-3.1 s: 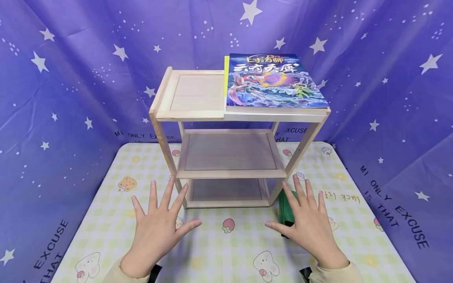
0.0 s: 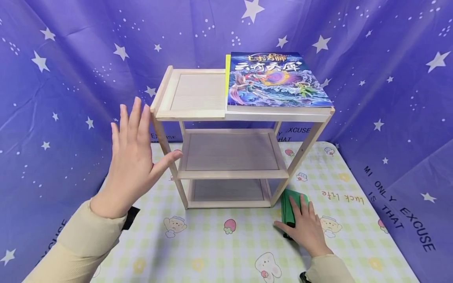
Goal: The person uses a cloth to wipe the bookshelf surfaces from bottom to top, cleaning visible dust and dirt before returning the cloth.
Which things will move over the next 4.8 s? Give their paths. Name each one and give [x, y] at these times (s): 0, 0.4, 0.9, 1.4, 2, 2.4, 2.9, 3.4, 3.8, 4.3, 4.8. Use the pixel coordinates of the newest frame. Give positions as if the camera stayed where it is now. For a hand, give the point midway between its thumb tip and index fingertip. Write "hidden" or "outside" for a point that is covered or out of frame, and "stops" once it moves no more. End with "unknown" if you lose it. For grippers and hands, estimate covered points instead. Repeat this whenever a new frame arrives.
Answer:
green cloth: [290, 210] [290, 210] [290, 210] [290, 209] [289, 208] [289, 210] [289, 214] [285, 220] [281, 221] [275, 220] [273, 219]
left hand: [169, 131] [171, 115] [173, 98] [174, 90] [176, 98] [174, 103] [173, 103] [173, 103] [171, 99] [170, 89] [173, 84]
right hand: [289, 210] [289, 208] [290, 203] [292, 204] [293, 204] [295, 205] [296, 210] [292, 215] [287, 217] [281, 216] [278, 215]

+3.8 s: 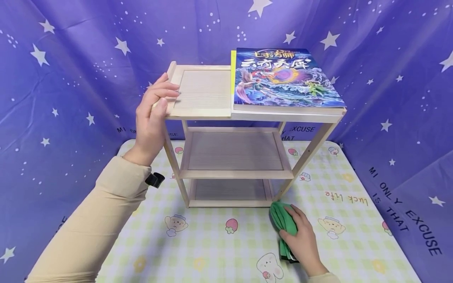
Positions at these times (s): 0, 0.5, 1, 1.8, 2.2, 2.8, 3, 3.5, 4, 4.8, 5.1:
green cloth: [285, 222] [279, 222] [277, 221] [269, 217] [266, 207] [259, 200] [258, 199] [258, 201] [257, 200] [250, 200] [246, 199]
left hand: [175, 96] [174, 86] [177, 80] [177, 82] [178, 83] stops
right hand: [290, 218] [284, 217] [281, 216] [273, 213] [270, 202] [264, 195] [262, 196] [260, 202] [260, 202] [251, 204] [246, 204]

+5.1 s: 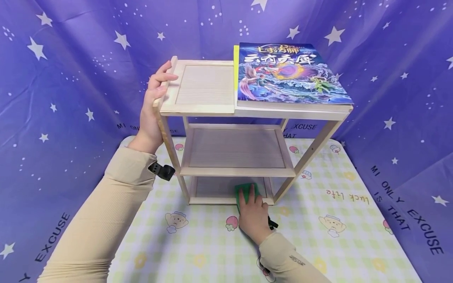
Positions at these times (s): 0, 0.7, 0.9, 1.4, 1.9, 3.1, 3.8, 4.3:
green cloth: [247, 197] [234, 197] [230, 196] [221, 196] [211, 196] [208, 198] stops
right hand: [247, 202] [232, 203] [229, 202] [219, 203] [209, 205] [201, 205] [203, 208] [207, 208]

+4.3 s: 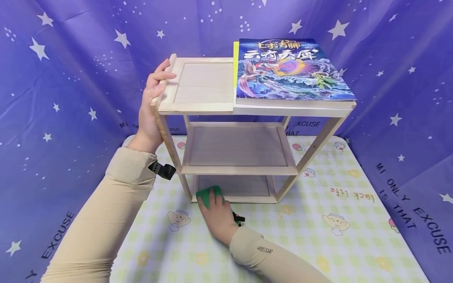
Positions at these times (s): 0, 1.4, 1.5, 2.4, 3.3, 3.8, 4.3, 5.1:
green cloth: [210, 200] [224, 201] [225, 201] [234, 201] [237, 201] [241, 201] [245, 201] [258, 202]
right hand: [209, 206] [229, 206] [230, 206] [233, 208] [238, 206] [244, 205] [252, 207] [263, 206]

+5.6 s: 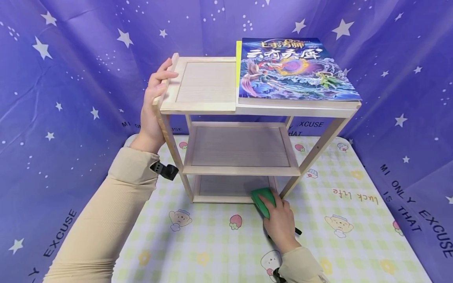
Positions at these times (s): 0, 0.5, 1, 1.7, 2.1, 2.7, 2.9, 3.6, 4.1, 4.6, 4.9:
green cloth: [265, 203] [266, 203] [266, 203] [264, 203] [263, 203] [258, 204] [256, 204] [249, 204] [245, 204] [241, 203] [239, 203]
right hand: [270, 207] [270, 205] [269, 204] [268, 205] [267, 205] [262, 206] [259, 207] [252, 208] [247, 207] [240, 209] [239, 209]

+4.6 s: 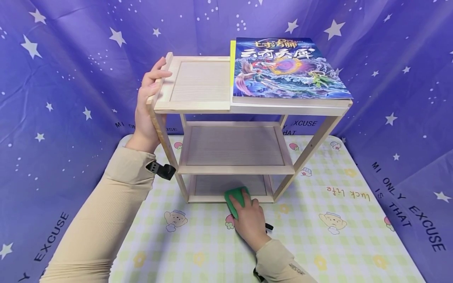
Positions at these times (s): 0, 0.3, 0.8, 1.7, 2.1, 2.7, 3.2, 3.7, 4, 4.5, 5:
green cloth: [237, 202] [235, 202] [230, 202] [225, 202] [223, 202] [221, 202] [218, 201] [214, 201] [212, 201] [207, 202] [202, 202]
right hand: [236, 208] [234, 208] [230, 208] [226, 207] [224, 207] [222, 207] [219, 207] [215, 207] [212, 207] [206, 209] [202, 209]

